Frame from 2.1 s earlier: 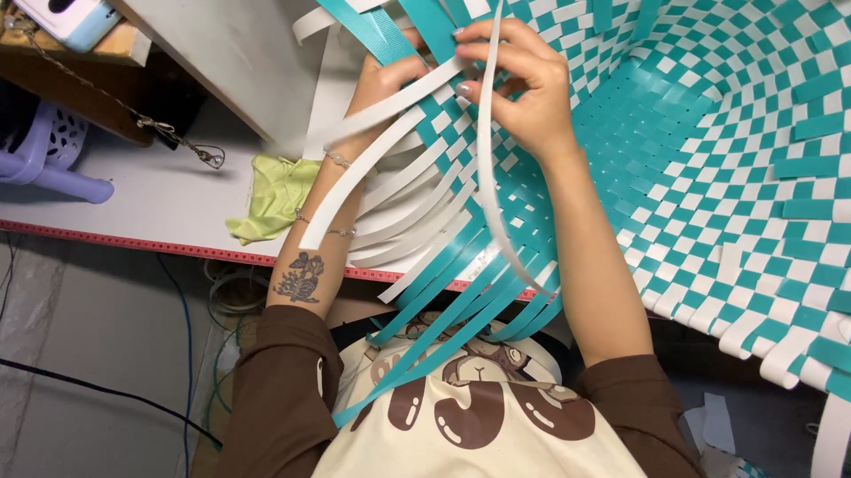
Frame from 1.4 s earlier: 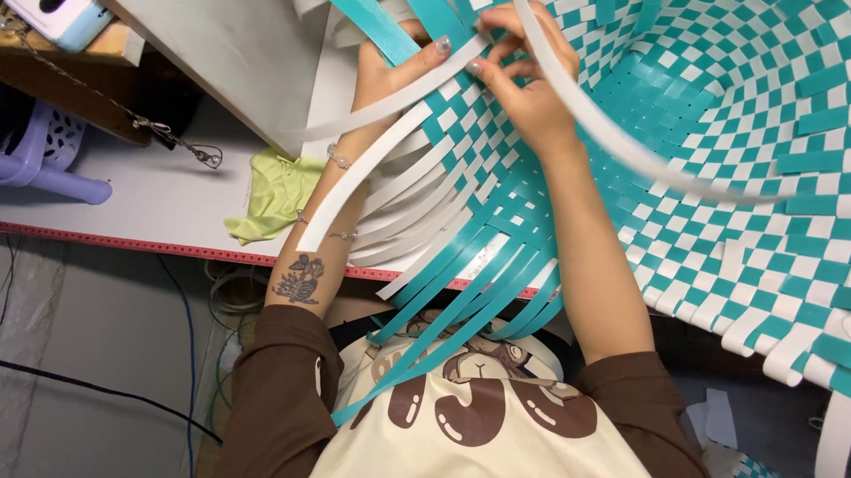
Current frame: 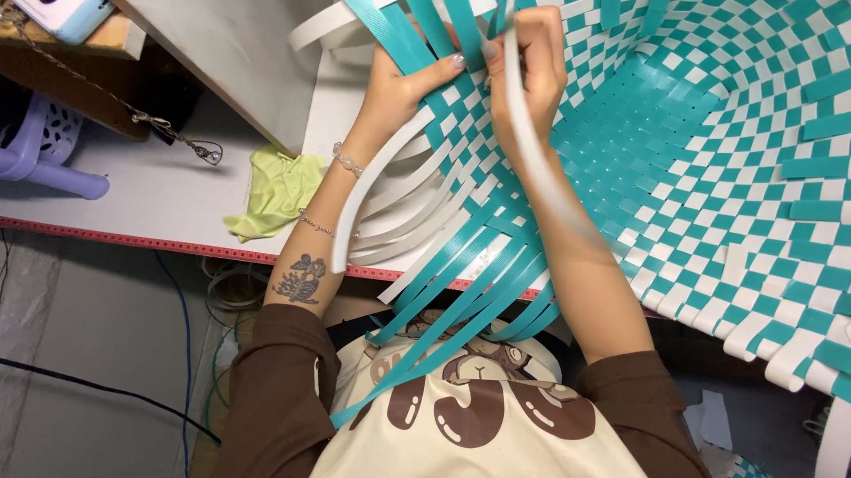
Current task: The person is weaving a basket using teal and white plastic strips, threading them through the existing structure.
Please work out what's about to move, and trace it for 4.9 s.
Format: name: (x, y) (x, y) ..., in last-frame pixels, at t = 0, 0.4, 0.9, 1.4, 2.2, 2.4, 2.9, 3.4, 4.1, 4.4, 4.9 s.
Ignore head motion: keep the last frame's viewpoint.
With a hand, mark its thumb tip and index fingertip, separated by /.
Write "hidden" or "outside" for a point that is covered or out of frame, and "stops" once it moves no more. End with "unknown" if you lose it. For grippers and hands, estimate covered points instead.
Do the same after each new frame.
white plastic strip: (348, 13) (417, 24) (394, 47) (389, 111) (406, 20) (418, 9) (465, 12) (433, 9) (372, 71) (380, 44) (378, 31)
long white plastic strip: (529, 146) (506, 173) (514, 166) (521, 171) (595, 146) (600, 161) (601, 140) (592, 142) (602, 147) (654, 126) (654, 111)
left hand: (462, 59)/(460, 35) (468, 64)/(460, 29) (468, 68)/(449, 67) (486, 87)/(464, 66) (470, 72)/(463, 53) (471, 82)/(465, 70) (471, 83)/(464, 85) (473, 67)/(480, 24) (478, 89)/(435, 53) (450, 81)/(457, 50) (457, 65)/(455, 64)
right hand: (493, 38)/(495, 45) (490, 48)/(488, 43) (484, 49)/(494, 48) (473, 69)/(486, 56) (493, 42)/(500, 33) (501, 35)/(508, 15) (499, 36)/(502, 38) (492, 47)/(491, 43) (479, 61)/(500, 52) (495, 45)/(517, 11) (495, 47)/(519, 23)

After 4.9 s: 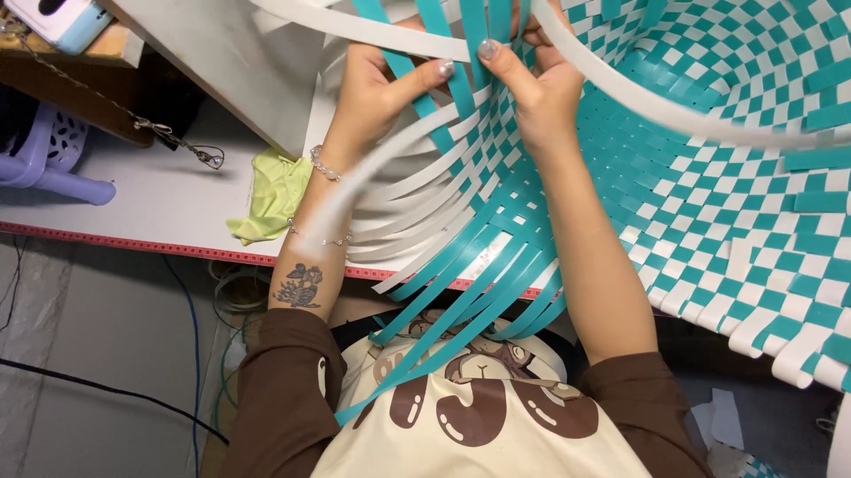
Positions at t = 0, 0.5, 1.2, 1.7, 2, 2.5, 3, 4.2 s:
teal and white woven basket: (633, 165) (627, 164) (639, 163) (631, 162) (637, 163) (638, 163) (635, 163) (657, 168)
white plastic strip: (372, 33) (375, 37) (440, 10) (436, 14) (430, 19) (407, 16) (425, 22) outside
long white plastic strip: (652, 106) (613, 140) (686, 93) (683, 88) (670, 101) (658, 113) (647, 117) (663, 135)
left hand: (451, 65)/(449, 64) (472, 75)/(448, 56) (449, 135)/(485, 102) (441, 76)/(446, 86) (429, 73)/(456, 96) (429, 99)/(352, 1) (446, 124)/(403, 6) (437, 64)/outside
right hand: (489, 46)/(513, 21) (475, 61)/(510, 43) (495, 39)/(523, 7) (492, 51)/(517, 21) (497, 54)/(533, 5) (488, 56)/(521, 10) (484, 53)/(521, 5) (483, 64)/(502, 17)

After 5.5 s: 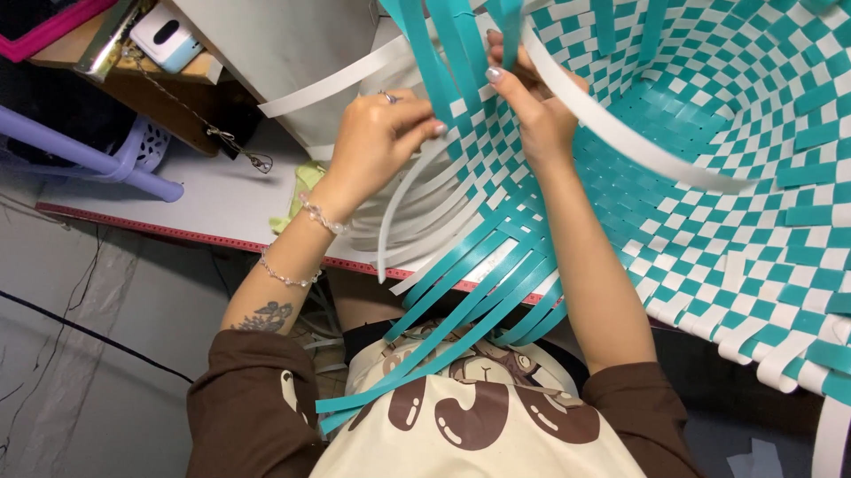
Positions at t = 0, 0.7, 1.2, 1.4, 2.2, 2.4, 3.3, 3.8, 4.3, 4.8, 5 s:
teal and white woven basket: (628, 177) (620, 174) (625, 178) (631, 176) (613, 173) stops
white plastic strip: (359, 73) (353, 75) (349, 87) (359, 86) (338, 86) (340, 88) (348, 92) (360, 99) (353, 103) (360, 116) (356, 108)
long white plastic strip: (612, 130) (595, 179) (605, 100) (628, 81) (609, 63) (611, 6) (577, 129) (550, 126) (525, 132) (584, 118) (548, 125)
left hand: (447, 120)/(426, 140) (433, 137)/(415, 150) (460, 82)/(456, 65) (484, 87)/(467, 63) (453, 89)/(445, 70) (455, 91)/(447, 86) (463, 97)/(460, 74) (469, 92)/(455, 75) (464, 91)/(451, 68) (464, 102)/(463, 93) (462, 100)/(459, 84)
right hand: (492, 73)/(498, 44) (481, 76)/(510, 84) (562, 34)/(568, 43) (610, 31)/(556, 62) (564, 49)/(560, 26) (538, 60)/(541, 18) (500, 66)/(478, 42) (477, 79)/(485, 70) (472, 75)/(476, 69) (482, 71)/(488, 70) (482, 75)/(484, 66)

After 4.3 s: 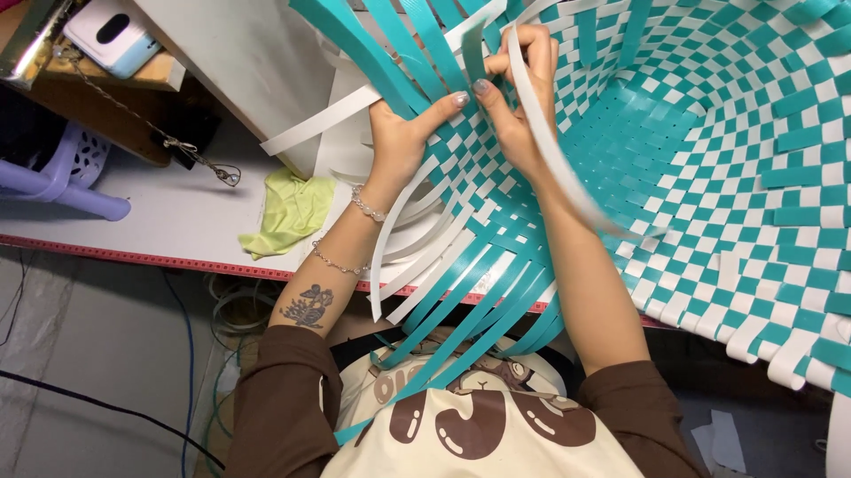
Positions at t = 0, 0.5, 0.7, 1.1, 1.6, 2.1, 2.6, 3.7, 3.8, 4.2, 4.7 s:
white plastic strip: (339, 112) (349, 125) (346, 117) (347, 118) (349, 120) (459, 79) (454, 80) (384, 141) (398, 135) (401, 160) (386, 88)
long white plastic strip: (548, 146) (611, 132) (572, 139) (545, 151) (557, 150) (600, 136) (587, 122) (594, 104) (594, 104) (614, 131) (614, 144)
left hand: (461, 97)/(445, 73) (464, 110)/(459, 99) (463, 108)/(458, 91) (460, 96)/(450, 86) (463, 107)/(457, 95) (444, 90)/(431, 77) (443, 83)/(435, 68) (444, 89)/(421, 60) (446, 96)/(419, 56) (463, 116)/(453, 90) (462, 115)/(458, 97)
right hand: (479, 83)/(477, 75) (487, 78)/(489, 76) (487, 83)/(486, 72) (466, 89)/(489, 82) (468, 87)/(464, 85) (496, 91)/(493, 102) (489, 104)/(483, 107) (491, 83)/(476, 50) (491, 80)/(478, 48) (471, 115)/(483, 73) (479, 93)/(490, 87)

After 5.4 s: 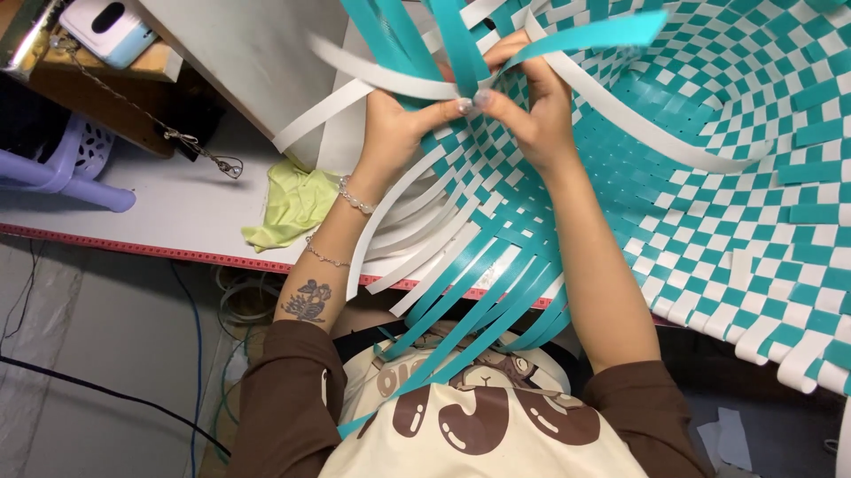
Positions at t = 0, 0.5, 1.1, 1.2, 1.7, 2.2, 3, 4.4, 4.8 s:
white plastic strip: (392, 82) (368, 82) (361, 82) (354, 62) (362, 57) (391, 74) (376, 91) (376, 128) (350, 104)
long white plastic strip: (628, 122) (627, 107) (641, 110) (647, 111) (648, 107) (647, 102) (631, 136) (545, 149) (545, 149)
left hand: (467, 101)/(453, 86) (463, 105)/(463, 91) (470, 110)/(447, 111) (470, 112)/(460, 95) (475, 114)/(464, 120) (435, 87)/(427, 72) (435, 124)/(462, 100) (438, 109)/(421, 131) (450, 91)/(455, 90)
right hand: (477, 90)/(484, 71) (473, 87)/(498, 67) (478, 85)/(512, 76) (484, 78)/(516, 69) (476, 89)/(506, 70) (479, 90)/(508, 66) (465, 94)/(455, 81) (461, 118)/(472, 59) (451, 111)/(444, 56)

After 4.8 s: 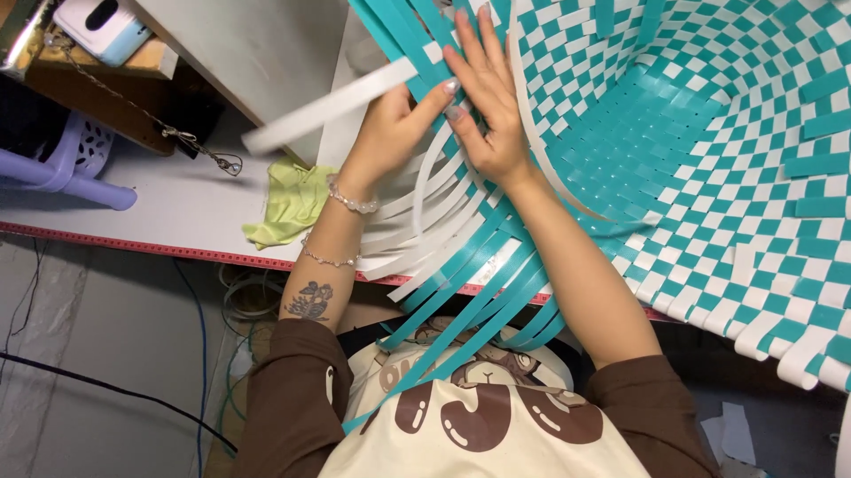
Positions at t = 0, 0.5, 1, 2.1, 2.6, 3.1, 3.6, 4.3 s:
teal and white woven basket: (630, 173) (624, 170) (625, 166) (645, 163) (642, 164) stops
white plastic strip: (348, 98) (340, 92) (324, 94) (327, 86) (331, 97) (335, 100) (312, 131) (381, 210)
long white plastic strip: (539, 149) (552, 131) (533, 180) (529, 11) outside outside (728, 12) outside
left hand: (450, 84)/(455, 83) (443, 103)/(434, 111) (442, 110)/(436, 107) (440, 121)/(444, 101) (432, 117)/(427, 118) (389, 49)/(420, 26) (332, 98)/(348, 102) (418, 201)/(425, 158)
right hand: (451, 105)/(443, 49) (525, 54)/(566, 10) (495, 66)/(486, 60) (554, 30)/(575, 21) outside outside (696, 7)/outside (710, 15)/outside

